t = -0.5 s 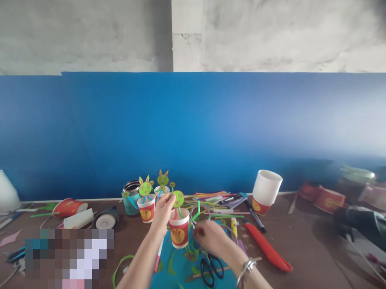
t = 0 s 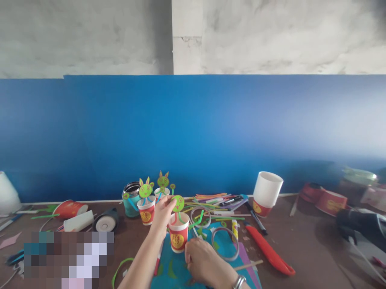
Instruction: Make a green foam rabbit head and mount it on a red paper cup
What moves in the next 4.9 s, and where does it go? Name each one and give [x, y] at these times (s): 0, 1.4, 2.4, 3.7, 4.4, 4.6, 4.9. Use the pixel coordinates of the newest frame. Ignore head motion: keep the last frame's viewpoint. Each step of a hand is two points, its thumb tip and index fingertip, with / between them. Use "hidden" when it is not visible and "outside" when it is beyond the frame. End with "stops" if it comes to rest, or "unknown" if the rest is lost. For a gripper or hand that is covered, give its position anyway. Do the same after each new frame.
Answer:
red paper cup with round green foam head: [178, 231] [185, 239] [184, 230] [188, 238] [187, 242] [184, 245] [186, 247]
thin green strip: hidden [194, 220] [203, 206] [209, 206] [207, 207] [203, 205] [198, 206]
left hand: [179, 199]/[177, 198] [185, 200]/[184, 200] [185, 203]/[182, 202] [191, 204]/[192, 202] [193, 212]/[191, 205] [192, 215]/[189, 208] [187, 214]/[187, 208]

